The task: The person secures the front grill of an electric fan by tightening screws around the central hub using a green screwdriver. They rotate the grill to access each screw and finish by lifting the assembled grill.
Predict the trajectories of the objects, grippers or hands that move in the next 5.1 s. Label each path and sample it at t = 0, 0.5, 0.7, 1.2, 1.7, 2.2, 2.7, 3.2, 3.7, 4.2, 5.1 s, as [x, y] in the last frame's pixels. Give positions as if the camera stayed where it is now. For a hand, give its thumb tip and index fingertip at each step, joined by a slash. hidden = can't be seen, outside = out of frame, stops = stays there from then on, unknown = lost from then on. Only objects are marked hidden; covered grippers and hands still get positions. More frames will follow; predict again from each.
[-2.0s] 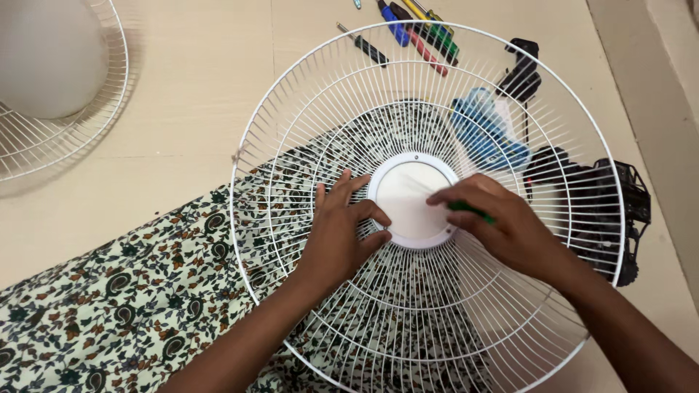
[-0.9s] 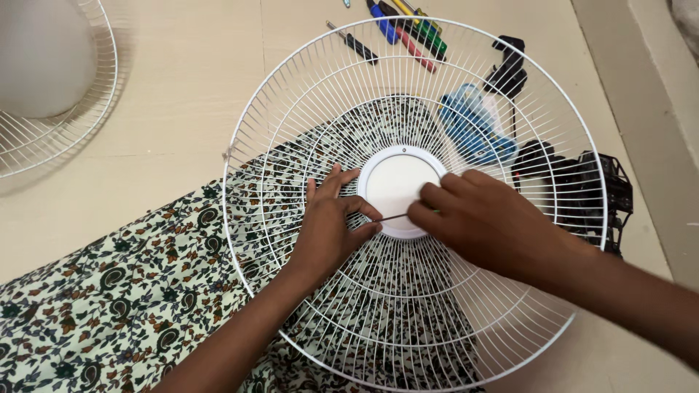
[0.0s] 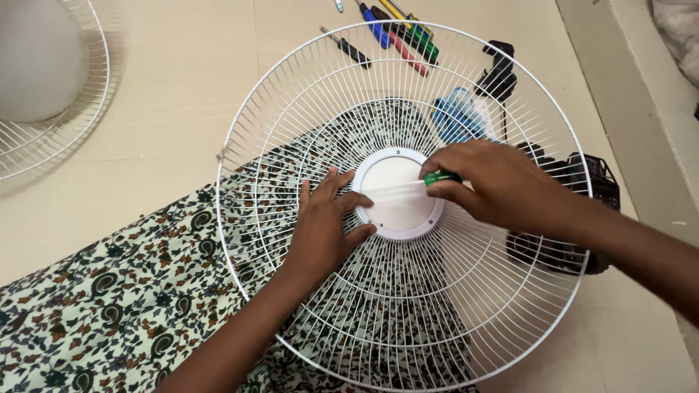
green-handled screwdriver: [429, 180] [385, 204] [390, 219] [391, 179] [384, 189] [378, 194] [381, 194] [416, 160] [438, 222] [432, 223] [392, 214]
left hand: [372, 233]/[368, 208] [372, 232]/[366, 200] [371, 231]/[365, 199] [373, 234]/[366, 201] [371, 235]/[364, 206] [369, 244]/[361, 208] [372, 232]/[364, 215] stops
right hand: [433, 201]/[437, 186] [381, 224]/[382, 213] [383, 225]/[386, 215] [379, 215]/[397, 205] [375, 221]/[396, 210] [376, 228]/[382, 214] [372, 225]/[390, 214] [399, 198]/[419, 199] [449, 233]/[444, 216] [441, 232]/[437, 218] [419, 220]/[418, 210]

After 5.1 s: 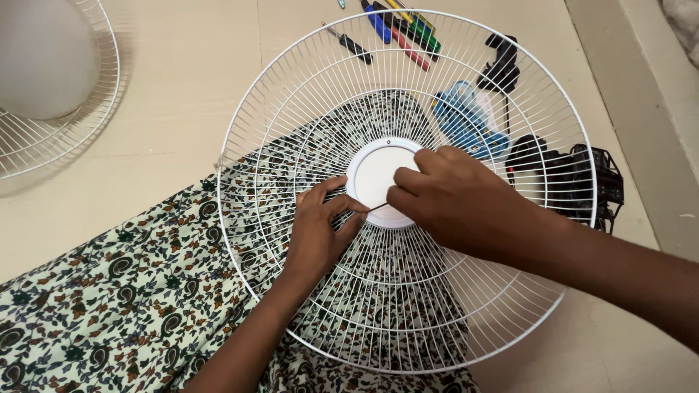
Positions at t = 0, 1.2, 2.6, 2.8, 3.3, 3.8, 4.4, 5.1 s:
green-handled screwdriver: [386, 204] [446, 195] [421, 208] [417, 206] [400, 203] [409, 188] [421, 169] [444, 172]
small metal screw: [375, 195] [375, 195] hidden hidden hidden hidden hidden [392, 187]
left hand: [363, 220]/[363, 211] [369, 213]/[365, 203] [368, 219]/[367, 210] [369, 218]/[366, 209] [368, 214]/[368, 205] [367, 217]/[363, 211] [374, 217]/[366, 205] [380, 196]/[381, 191]
right hand: [413, 210]/[411, 200] [456, 200]/[444, 191] [430, 220]/[423, 202] [425, 220]/[422, 202] [421, 219]/[417, 200] [389, 207]/[396, 191] [424, 179]/[422, 153] [442, 186]/[450, 164]

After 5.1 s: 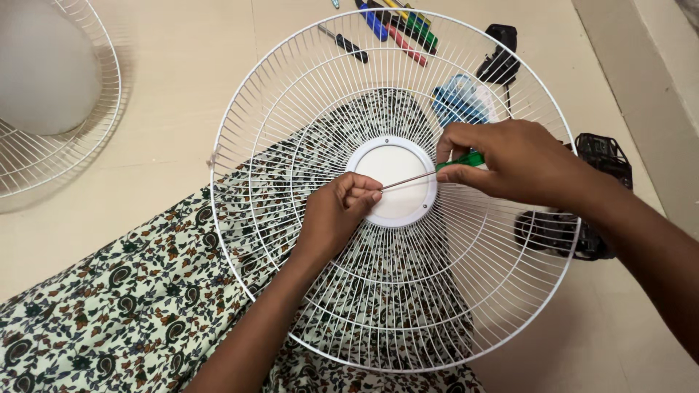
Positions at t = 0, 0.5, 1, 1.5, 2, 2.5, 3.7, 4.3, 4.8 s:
green-handled screwdriver: [440, 169] [450, 173] [453, 185] [455, 188] [449, 199] [430, 203] [422, 203] [418, 203] [407, 198]
left hand: [377, 196]/[378, 191] [364, 199]/[366, 194] [363, 208]/[362, 199] [365, 210]/[364, 203] [365, 217]/[363, 209] [364, 213]/[363, 206] stops
right hand: [438, 184]/[446, 161] [447, 186]/[458, 172] [453, 196]/[460, 182] [454, 198]/[461, 186] [449, 212]/[454, 196] [427, 218]/[434, 198] [421, 216]/[429, 202] [420, 213]/[426, 200] [411, 210]/[422, 196]

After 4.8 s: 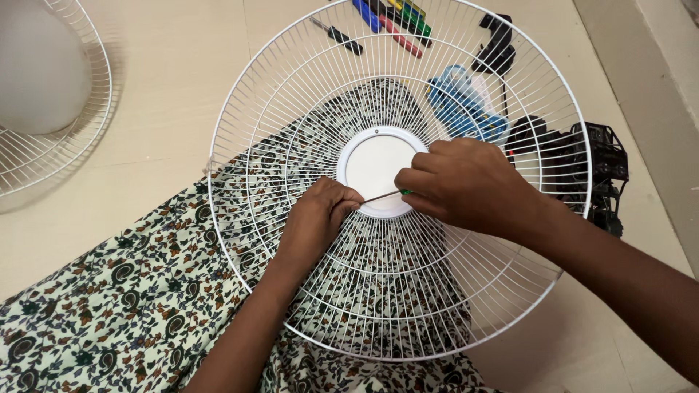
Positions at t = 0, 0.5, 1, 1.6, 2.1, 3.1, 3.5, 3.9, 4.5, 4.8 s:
green-handled screwdriver: [402, 191] [381, 193] [365, 195] [365, 190] [359, 195] [361, 194] [359, 196] [361, 193] stops
left hand: [359, 205]/[359, 197] [358, 205]/[358, 197] [355, 202]/[356, 196] [355, 204]/[355, 197] [356, 205]/[354, 198] [357, 205]/[354, 198] [363, 217]/[353, 185] [363, 218]/[332, 165] [372, 219]/[332, 163] [372, 218]/[333, 161]
right hand: [406, 203]/[417, 189] [399, 197]/[406, 185] [379, 187]/[368, 175] [390, 171]/[384, 159] [371, 179]/[369, 163] [379, 176]/[377, 162] [380, 181]/[364, 158] [390, 179]/[377, 153] [377, 180]/[353, 157] [383, 181]/[345, 155]

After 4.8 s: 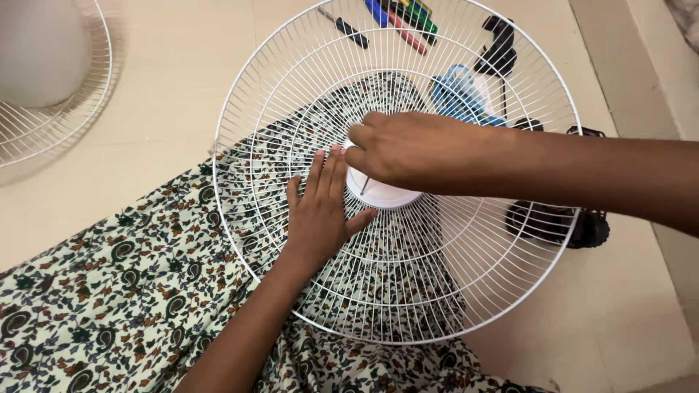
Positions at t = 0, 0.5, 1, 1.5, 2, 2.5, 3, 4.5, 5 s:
right hand: [391, 175]/[356, 147] [400, 176]/[382, 150] [376, 172]/[350, 152] [371, 168]/[354, 146] [373, 170]/[370, 154] [381, 174]/[372, 160] [389, 177]/[387, 150] [380, 172]/[368, 158] [374, 171]/[351, 159]

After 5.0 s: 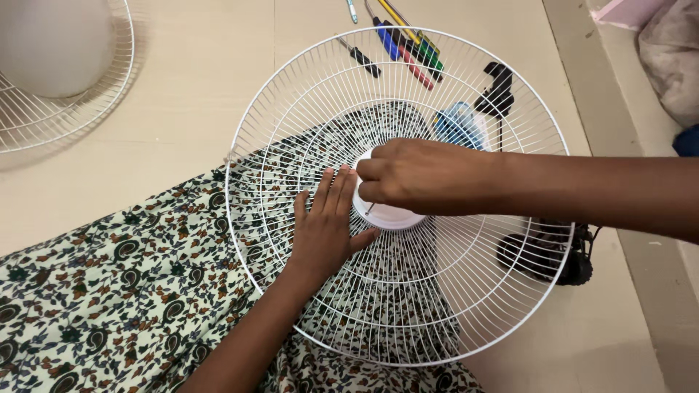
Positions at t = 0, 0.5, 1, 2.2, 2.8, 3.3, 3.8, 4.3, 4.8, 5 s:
white wire fan grill: [394, 188] [396, 186] [395, 186] [395, 183] [395, 181] [394, 179] [391, 181] [391, 184] [378, 148] [346, 20]
green-handled screwdriver: [371, 206] [383, 197] [385, 196] hidden [391, 184] [387, 189] [387, 199] [562, 64] [560, 179] [559, 84]
small metal screw: [367, 214] [364, 213] [363, 214] hidden [337, 210] [338, 212] [345, 210] [361, 184] stops
left hand: [378, 233]/[348, 175] [377, 231]/[348, 173] [378, 231]/[348, 173] [379, 229]/[349, 171] [382, 228]/[351, 164] [383, 226]/[351, 165] [381, 226]/[349, 166] [340, 193]/[296, 133] [199, 114]/[214, 117] outside
right hand: [385, 199]/[366, 185] [399, 196]/[373, 179] [397, 198]/[384, 174] [386, 201]/[388, 186] [397, 194]/[388, 172] [394, 187]/[405, 169] [398, 199]/[401, 182] [563, 74]/[561, 104] [521, 179]/[526, 181] [510, 85]/[522, 76]

